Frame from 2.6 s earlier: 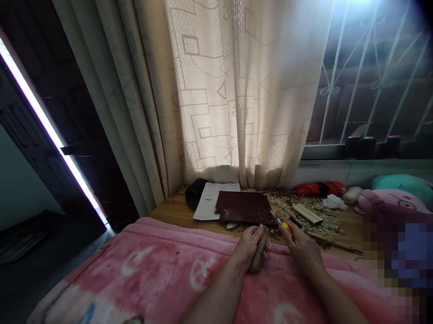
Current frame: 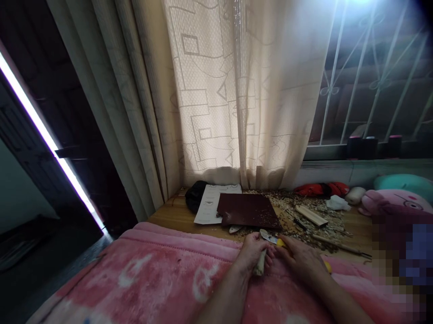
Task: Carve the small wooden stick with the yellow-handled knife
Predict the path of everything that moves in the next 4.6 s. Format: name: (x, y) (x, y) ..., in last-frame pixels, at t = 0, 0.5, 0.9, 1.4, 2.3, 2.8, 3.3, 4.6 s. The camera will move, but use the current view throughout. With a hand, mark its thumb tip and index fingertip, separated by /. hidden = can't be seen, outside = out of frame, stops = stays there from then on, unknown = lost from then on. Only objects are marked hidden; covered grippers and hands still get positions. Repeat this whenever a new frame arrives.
left hand: (271, 245)/(270, 242) (271, 246)/(270, 245) (274, 246)/(272, 244) (276, 250)/(274, 247) stops
right hand: (280, 247)/(279, 240) (285, 240)/(286, 239) (286, 251)/(284, 247) (288, 249)/(285, 249) (295, 248)/(293, 247) (289, 251)/(286, 249) stops

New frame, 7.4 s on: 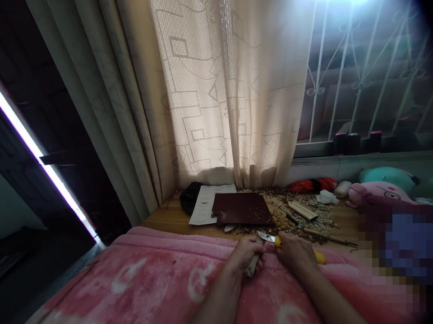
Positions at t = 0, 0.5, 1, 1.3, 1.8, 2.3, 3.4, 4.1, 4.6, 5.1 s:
small wooden stick: (254, 257) (256, 256) (256, 255) (257, 259) (258, 260) (256, 261) (259, 257) stops
left hand: (265, 250)/(265, 248) (266, 251)/(265, 248) (266, 250)/(264, 249) (266, 255)/(268, 251) (268, 245)/(267, 240) (258, 231)/(263, 236) (261, 235)/(264, 236) (269, 250)/(269, 237) (269, 253)/(268, 239) (264, 237)/(266, 235)
right hand: (276, 243)/(281, 244) (276, 243)/(280, 244) (271, 243)/(279, 244) (286, 242)/(287, 241) (289, 240)/(288, 241) (288, 241)/(287, 242) (288, 239)/(287, 241) stops

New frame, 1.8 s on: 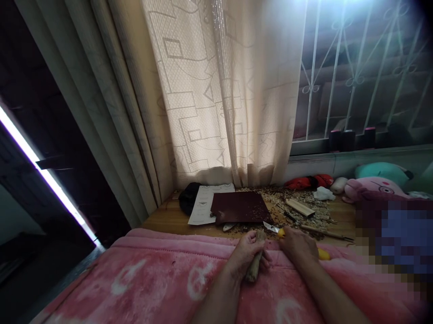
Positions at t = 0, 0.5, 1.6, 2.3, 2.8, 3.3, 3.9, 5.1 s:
yellow-handled knife: (290, 238) (291, 238) (290, 237) (288, 236) (288, 236) (288, 236) (287, 237) (284, 244)
left hand: (266, 242)/(265, 238) (256, 229)/(261, 234) (259, 233)/(262, 234) (266, 247)/(267, 234) (267, 250)/(266, 237) (261, 235)/(264, 233) (263, 236)/(264, 239) (265, 245)/(262, 234)
right hand: (287, 237)/(286, 238) (286, 238)/(285, 239) (285, 236)/(285, 238) (284, 234)/(284, 237) (284, 234)/(285, 237) (283, 234)/(283, 236) (281, 234)/(282, 236) (280, 246)/(277, 243)

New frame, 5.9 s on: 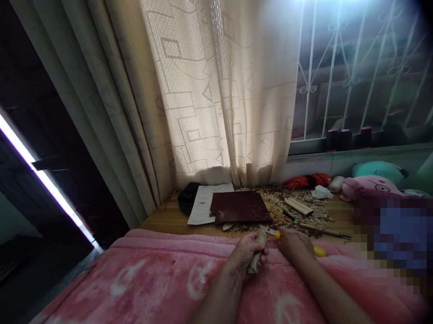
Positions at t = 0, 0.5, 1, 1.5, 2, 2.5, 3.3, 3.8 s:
left hand: (264, 247)/(263, 239) (263, 245)/(261, 235) (263, 246)/(261, 238) (261, 245)/(260, 235) (262, 245)/(262, 235) (261, 245)/(261, 238) (261, 233)/(262, 235) (261, 234)/(260, 240)
right hand: (282, 238)/(281, 237) (276, 242)/(276, 242) (274, 240)/(277, 239) (279, 242)/(277, 240) (272, 242)/(275, 242) (270, 239)/(276, 240) (284, 237)/(282, 237) (285, 237)/(282, 237)

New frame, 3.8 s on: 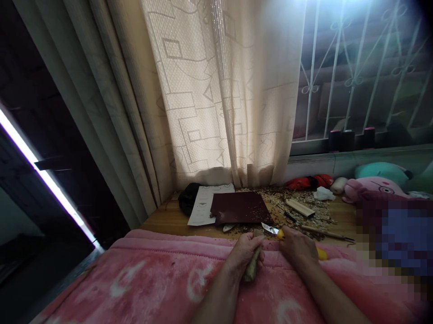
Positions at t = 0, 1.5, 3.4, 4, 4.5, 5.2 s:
yellow-handled knife: (290, 238) (282, 245) stops
left hand: (263, 236)/(261, 242) (266, 251)/(264, 241) (271, 253)/(260, 235) (270, 250)/(259, 236) (269, 252)/(259, 236) (268, 249)/(260, 237)
right hand: (287, 239)/(284, 239) (278, 245)/(276, 245) (275, 247)/(277, 247) stops

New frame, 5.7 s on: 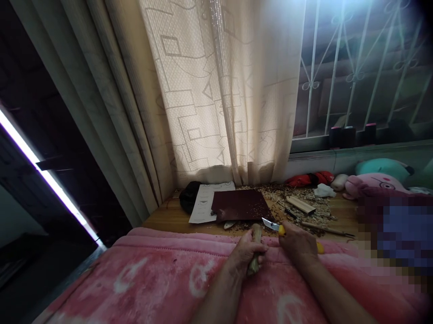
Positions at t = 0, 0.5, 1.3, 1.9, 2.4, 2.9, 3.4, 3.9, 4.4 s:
small wooden stick: (255, 248) (254, 246) (256, 248) (257, 250) (261, 250) (264, 248) (268, 243) (257, 236) (256, 235)
yellow-handled knife: (288, 234) (281, 242) (280, 241) (289, 232) (281, 234) (287, 230) (293, 226) (286, 235) (280, 245)
left hand: (267, 249)/(261, 236) (267, 246)/(258, 232) (269, 244)/(262, 234) (268, 243)/(263, 235) (271, 237)/(274, 244) (264, 233)/(276, 239) (278, 255)/(279, 254) (267, 245)/(266, 244) (269, 247)/(267, 246)
right hand: (286, 234)/(285, 233) (272, 244)/(275, 243) (274, 243)/(275, 242) (286, 231)/(285, 232) (271, 231)/(272, 235) (275, 228)/(278, 237) (279, 224)/(281, 232) (281, 233)/(280, 233) (275, 245)/(273, 243)

